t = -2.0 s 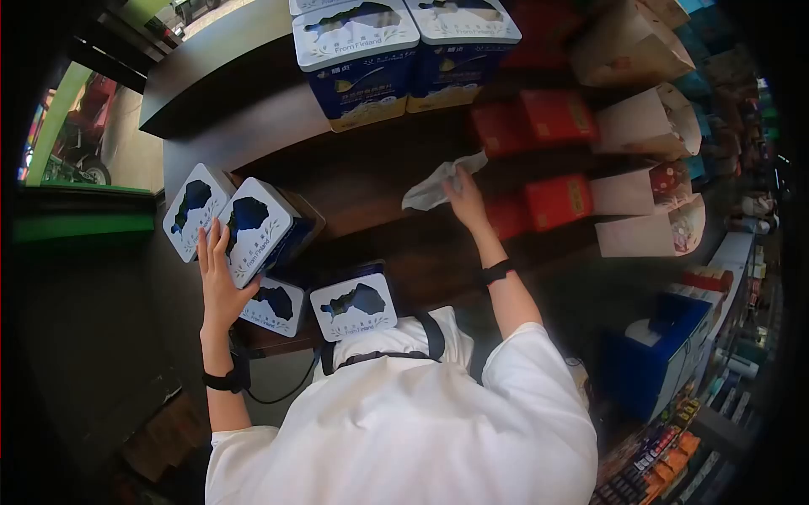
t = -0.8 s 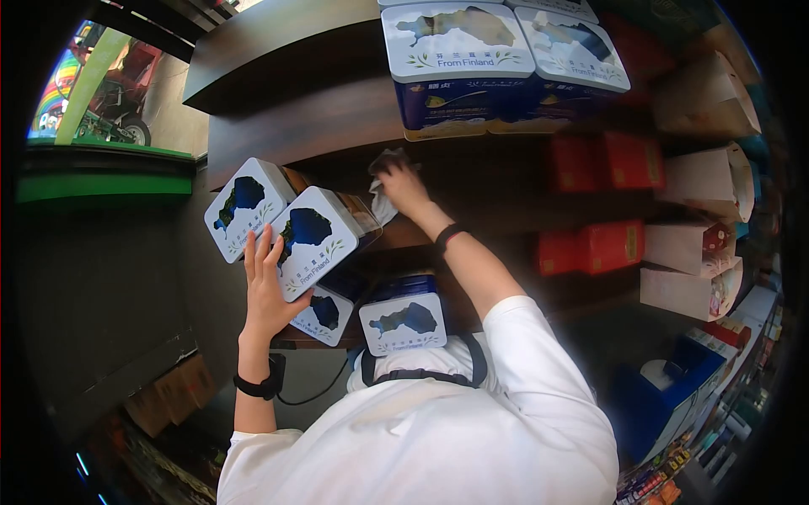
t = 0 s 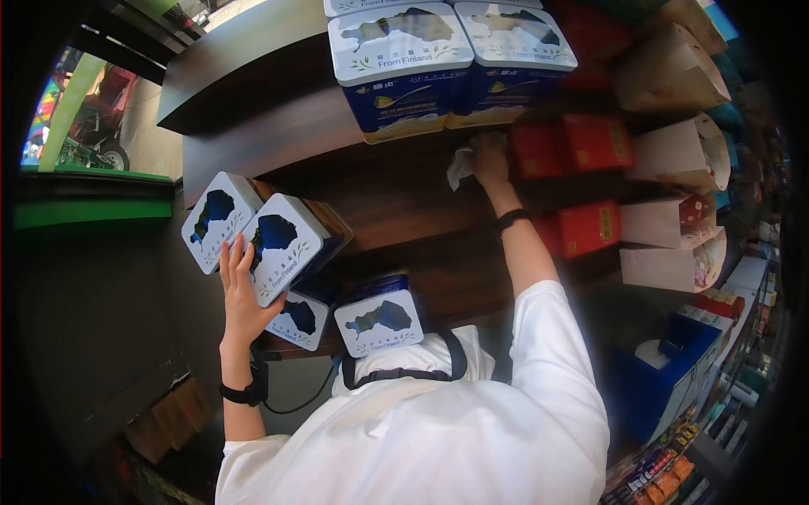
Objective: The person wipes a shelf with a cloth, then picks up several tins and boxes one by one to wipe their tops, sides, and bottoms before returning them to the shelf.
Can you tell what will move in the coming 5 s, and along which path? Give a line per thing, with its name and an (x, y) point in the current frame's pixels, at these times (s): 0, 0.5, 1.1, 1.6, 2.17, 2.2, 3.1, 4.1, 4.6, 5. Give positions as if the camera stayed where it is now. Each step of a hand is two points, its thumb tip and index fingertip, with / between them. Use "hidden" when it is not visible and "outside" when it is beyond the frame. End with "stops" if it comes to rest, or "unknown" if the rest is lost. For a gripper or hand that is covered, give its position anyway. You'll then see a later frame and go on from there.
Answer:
white cloth: (464, 163) (457, 165) (359, 184) (409, 201) (412, 200) (398, 202) (516, 198) (441, 159) (373, 174) (519, 196)
right hand: (471, 147)/(479, 129) (462, 163)/(467, 145) (352, 203)/(344, 186) (410, 230)/(403, 210) (405, 233)/(401, 210) (392, 236)/(385, 214) (522, 195)/(542, 186) (397, 170)/(421, 149) (363, 205)/(357, 187) (501, 208)/(505, 194)

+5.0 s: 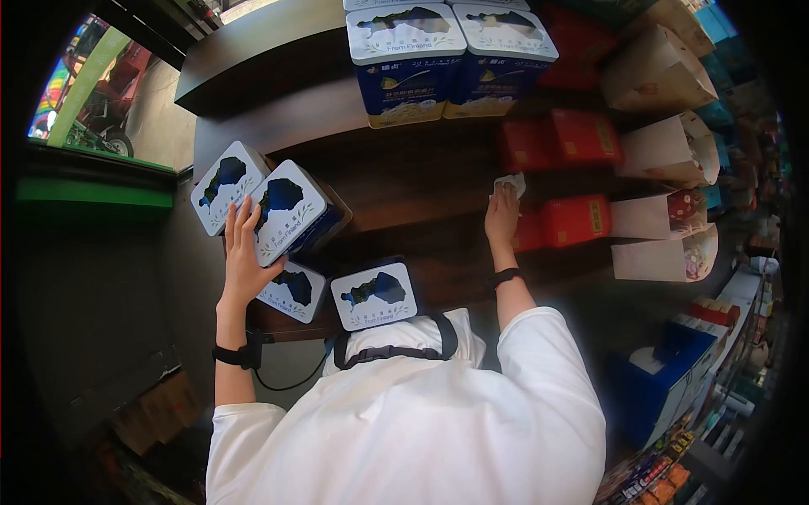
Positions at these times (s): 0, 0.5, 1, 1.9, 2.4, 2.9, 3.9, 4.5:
white cloth: (511, 184) (392, 206) (527, 259) (592, 354) (528, 293) (270, 232) (320, 235) (286, 262)
blue tin with white map lid: (297, 211) (294, 215) (298, 224) (305, 232) (274, 246) (272, 223) (284, 217) (287, 217)
left hand: (275, 257)/(258, 207) (277, 258)/(258, 209) (277, 255)/(258, 211) (278, 252)/(263, 211) (281, 294)/(253, 258) (277, 271)/(229, 234) (294, 259)/(244, 231) (294, 260)/(248, 231)
right hand: (494, 195)/(498, 183) (401, 234)/(384, 223) (556, 257)/(544, 243) (599, 375)/(602, 376) (576, 295)/(570, 287) (278, 239)/(272, 231) (327, 229)/(315, 211) (297, 260)/(277, 243)

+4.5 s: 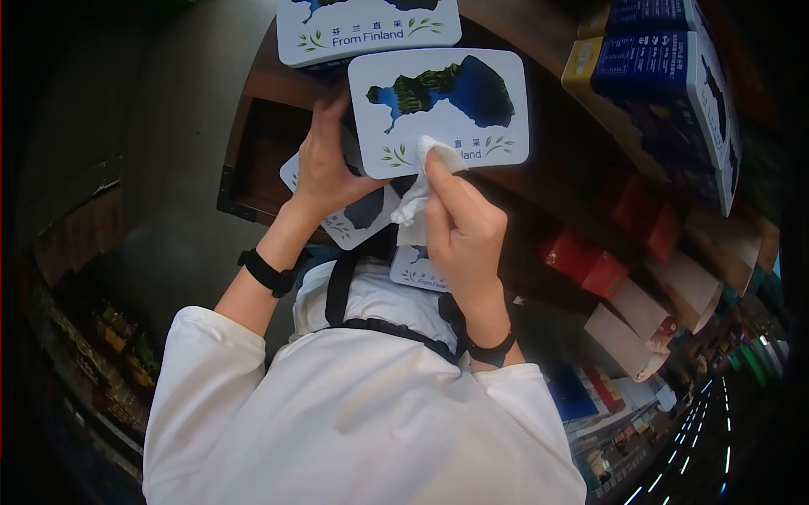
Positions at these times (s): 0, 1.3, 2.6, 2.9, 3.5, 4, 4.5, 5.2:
white cloth: (418, 189) (412, 68) (492, 59) (512, 101) (519, 198) (518, 194) (511, 188) (430, 172)
blue tin with white map lid: (437, 112) (441, 111) (428, 96) (415, 97) (435, 96) (435, 96) (433, 94) (439, 100)
left hand: (392, 166)/(352, 86) (384, 164)/(352, 98) (385, 141)/(352, 80) (386, 143)/(355, 83) (383, 144)/(357, 83) (388, 144)/(356, 83) (385, 140)/(352, 80) (390, 144)/(357, 82)
right hand: (433, 195)/(425, 155) (391, 156)/(384, 73) (447, 97)/(459, 70) (444, 86)/(462, 62) (459, 201)/(473, 162) (455, 202)/(458, 166) (446, 195)/(446, 160) (408, 208)/(400, 175)

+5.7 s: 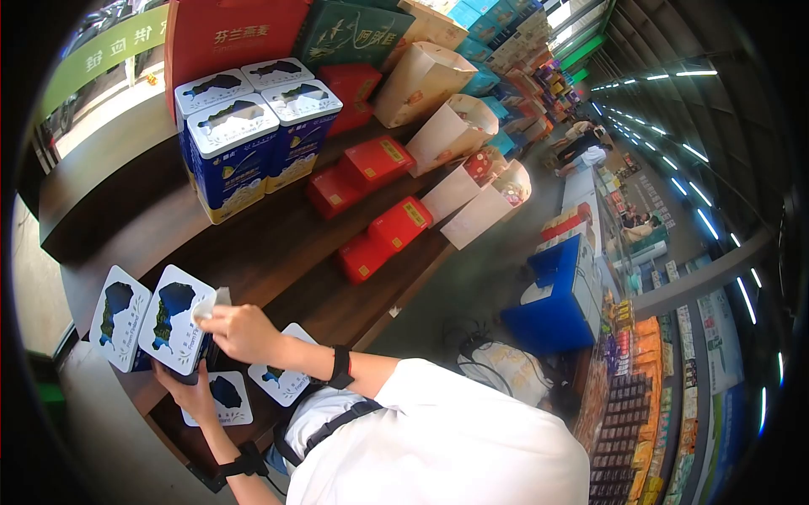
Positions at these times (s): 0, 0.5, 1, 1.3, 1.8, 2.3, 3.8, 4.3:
white cloth: (211, 306) (216, 343) (206, 305) (154, 343) (148, 294) (171, 260) (287, 226) (291, 216)
blue tin with white map lid: (178, 322) (179, 323) (177, 326) (181, 311) (175, 326) (175, 330) (255, 252) (265, 245)
left hand: (194, 362)/(155, 355) (200, 363)/(150, 355) (199, 364)/(148, 357) (199, 365)/(157, 357) (200, 364)/(147, 358) (194, 368)/(152, 361) (249, 291)/(235, 233) (261, 279)/(255, 223)
right hand: (215, 333)/(198, 322) (224, 326)/(206, 322) (205, 302)/(194, 289) (159, 374)/(146, 371) (174, 307)/(163, 297) (185, 300)/(171, 280) (286, 232)/(286, 228) (292, 221)/(288, 218)

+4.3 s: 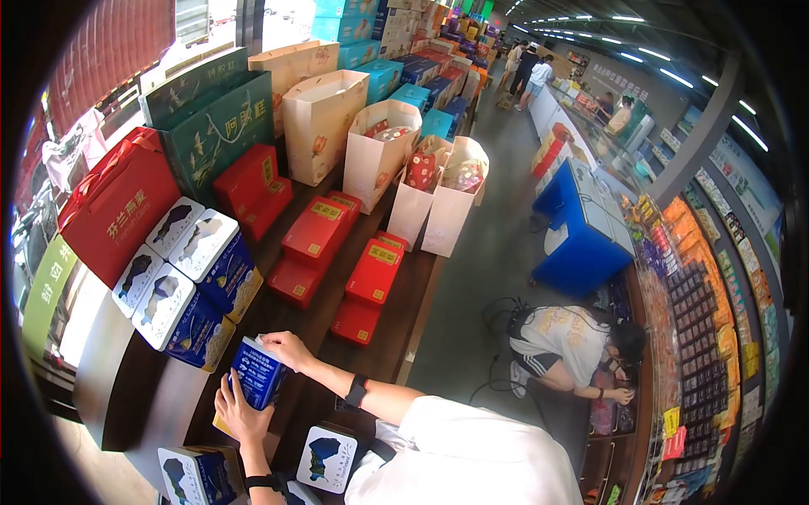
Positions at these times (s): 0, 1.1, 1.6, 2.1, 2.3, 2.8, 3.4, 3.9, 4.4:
white cloth: (260, 340) (256, 378) (289, 343) (269, 378) (254, 395) (265, 370) (234, 416) (248, 410) (279, 373)
left hand: (265, 408)/(231, 371) (257, 418)/(219, 394) (261, 421)/(218, 393) (247, 420)/(212, 394) (224, 412)/(205, 393) (246, 437)/(203, 413) (260, 432)/(212, 405) stops
right hand: (263, 346)/(260, 342) (239, 400)/(234, 387) (279, 364)/(271, 355) (255, 400)/(246, 383) (241, 423)/(235, 410) (263, 355)/(259, 348) (231, 405)/(225, 394) (254, 402)/(240, 390) (285, 363)/(275, 352)

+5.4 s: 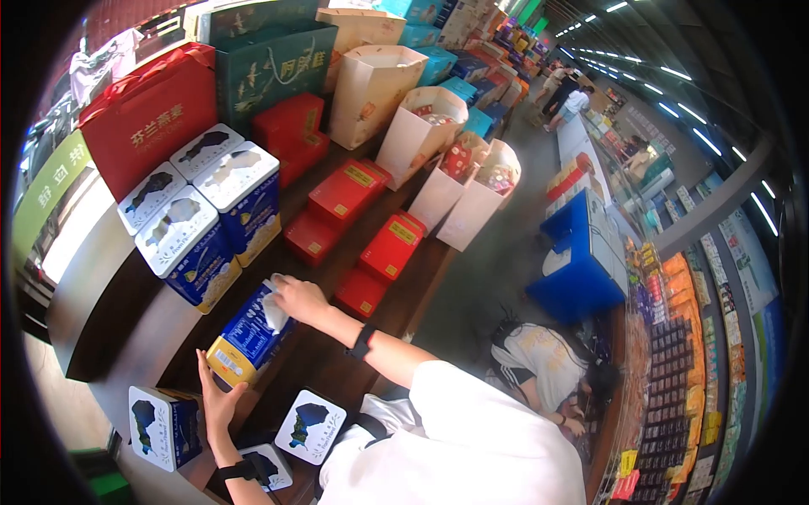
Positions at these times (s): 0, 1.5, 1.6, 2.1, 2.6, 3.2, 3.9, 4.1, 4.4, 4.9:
white cloth: (274, 309) (323, 352) (322, 333) (259, 349) (279, 327) (218, 360) (301, 343) (287, 357) (262, 409) (292, 320)
blue tin with white map lid: (253, 332) (266, 358) (262, 358) (266, 358) stops
left hand: (244, 387)/(198, 348) (264, 408)/(253, 407) (267, 408)/(256, 405) (269, 410)/(258, 406) (269, 410)/(259, 406) (271, 412)/(260, 410) (271, 411)/(259, 406) (271, 411)/(259, 405) (266, 412)/(258, 409) (230, 379)/(231, 390)
right hand: (275, 296)/(277, 280) (324, 345)/(315, 329) (324, 337)/(316, 318) (268, 367)/(254, 345) (279, 315)/(269, 299) (229, 379)/(214, 370) (298, 335)/(284, 328) (281, 351)/(268, 341) (255, 406)/(239, 405) (286, 308)/(296, 310)

